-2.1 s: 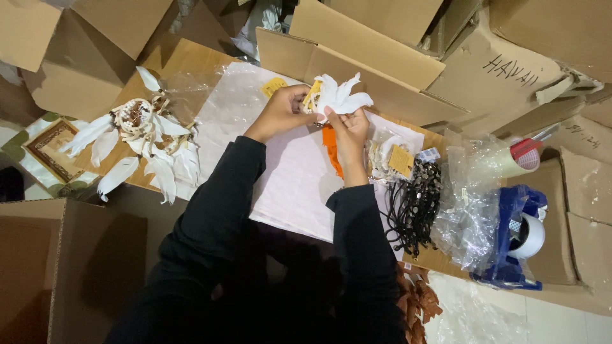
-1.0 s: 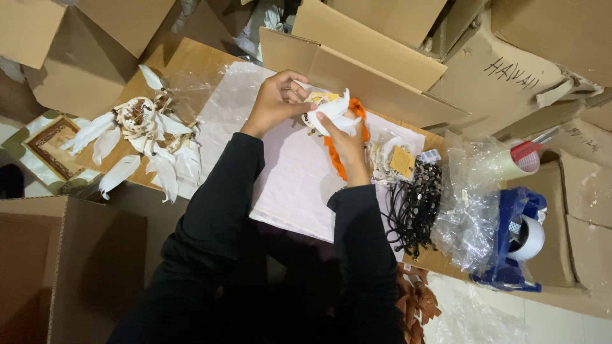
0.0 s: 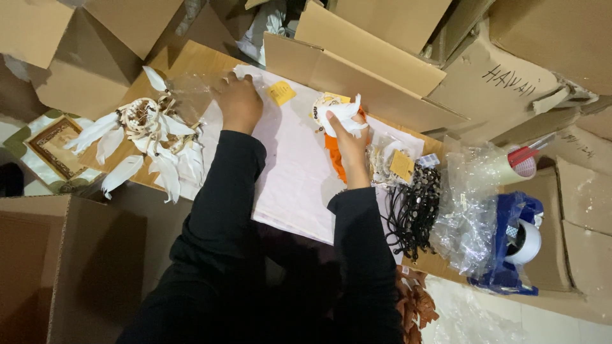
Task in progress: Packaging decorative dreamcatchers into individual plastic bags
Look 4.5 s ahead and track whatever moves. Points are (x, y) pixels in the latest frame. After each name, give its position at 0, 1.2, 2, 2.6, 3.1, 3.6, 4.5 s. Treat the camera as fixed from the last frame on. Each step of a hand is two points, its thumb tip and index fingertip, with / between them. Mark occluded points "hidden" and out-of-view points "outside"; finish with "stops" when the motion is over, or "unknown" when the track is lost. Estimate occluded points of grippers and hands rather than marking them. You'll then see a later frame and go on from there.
white feather dreamcatcher with yellow tag: (338, 113) (342, 111) (350, 109) (341, 113) stops
small clear plastic bag: hidden (284, 58) (304, 100) (302, 102) stops
left hand: (252, 90)/(248, 81) (275, 59)/(258, 61) (308, 109)/(305, 84) (308, 110)/(307, 84) (308, 116)/(310, 89) (305, 112)/(308, 89) (308, 110)/(311, 90)
right hand: (327, 112)/(338, 108) (335, 109)/(341, 103) (341, 104)/(353, 98) (330, 111)/(343, 105) (333, 107)/(349, 107) (335, 105)/(350, 100) (331, 105)/(355, 106)

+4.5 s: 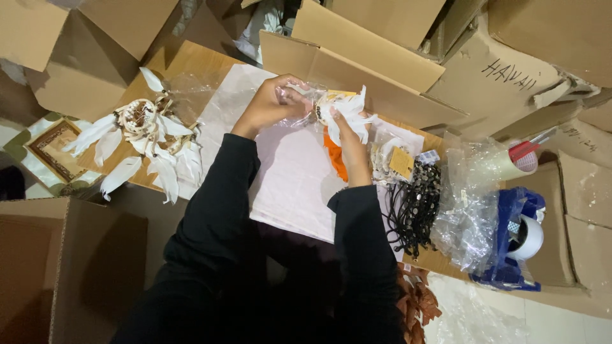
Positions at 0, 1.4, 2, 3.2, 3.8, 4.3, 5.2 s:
white feather dreamcatcher with yellow tag: (343, 112) (347, 111) (353, 111) (361, 106) (326, 114) (327, 113) (333, 107)
small clear plastic bag: (302, 104) (315, 84) (322, 78) (337, 70) (297, 80) (301, 76) (312, 72)
left hand: (305, 109)/(308, 89) (299, 78)/(288, 60) (337, 120)/(337, 108) (346, 122)/(345, 120) (292, 79)/(309, 59) (303, 87)/(312, 68) (315, 89)/(323, 74)
right hand: (328, 104)/(352, 104) (341, 108)/(354, 100) (338, 102)/(354, 95) (351, 103)/(367, 96) (318, 110)/(335, 100) (324, 99)/(331, 97) (329, 104)/(337, 100)

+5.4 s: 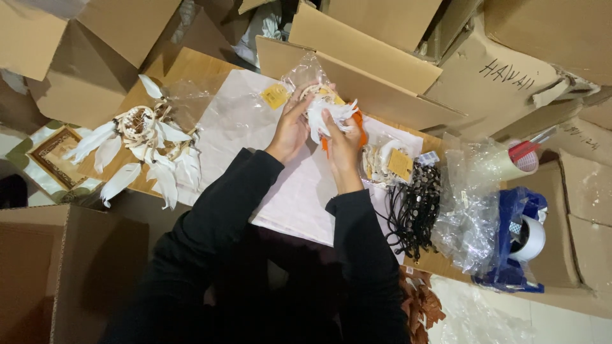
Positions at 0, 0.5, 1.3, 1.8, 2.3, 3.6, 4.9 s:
white feather dreamcatcher with yellow tag: (326, 110) (313, 112) (309, 106) (306, 108) (303, 107) (307, 105) (333, 105)
small clear plastic bag: (305, 77) (295, 79) (286, 82) (293, 81) (295, 76) (300, 76) (313, 84)
left hand: (309, 94)/(316, 79) (299, 94)/(305, 70) (275, 71)/(285, 67) (288, 76)/(298, 76) (294, 82)/(307, 74) (306, 88)/(320, 96) (313, 96)/(294, 77)
right hand: (322, 108)/(329, 105) (312, 109)/(318, 105) (316, 114)/(324, 113) (320, 117)/(315, 118) (318, 117)/(314, 117) (314, 111)/(311, 116) (335, 103)/(340, 100)

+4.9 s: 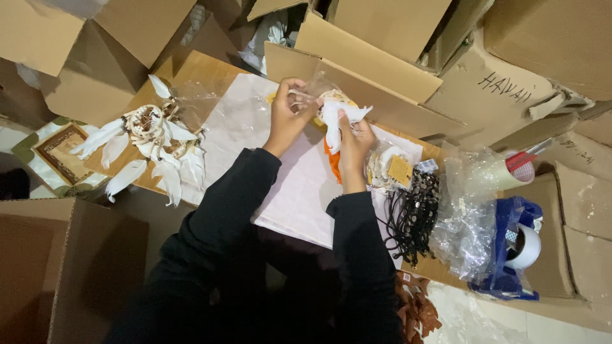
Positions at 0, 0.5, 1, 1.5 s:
white feather dreamcatcher with yellow tag: (339, 112) (324, 113) (300, 112) (304, 105)
small clear plastic bag: (320, 91) (313, 101) (301, 99) (304, 95)
left hand: (321, 103)/(303, 84) (302, 84)/(298, 76) (295, 88)/(300, 75) (305, 96)/(326, 98)
right hand: (341, 111)/(346, 108) (339, 121)/(337, 124) (305, 123)/(301, 116) (309, 124)/(304, 119)

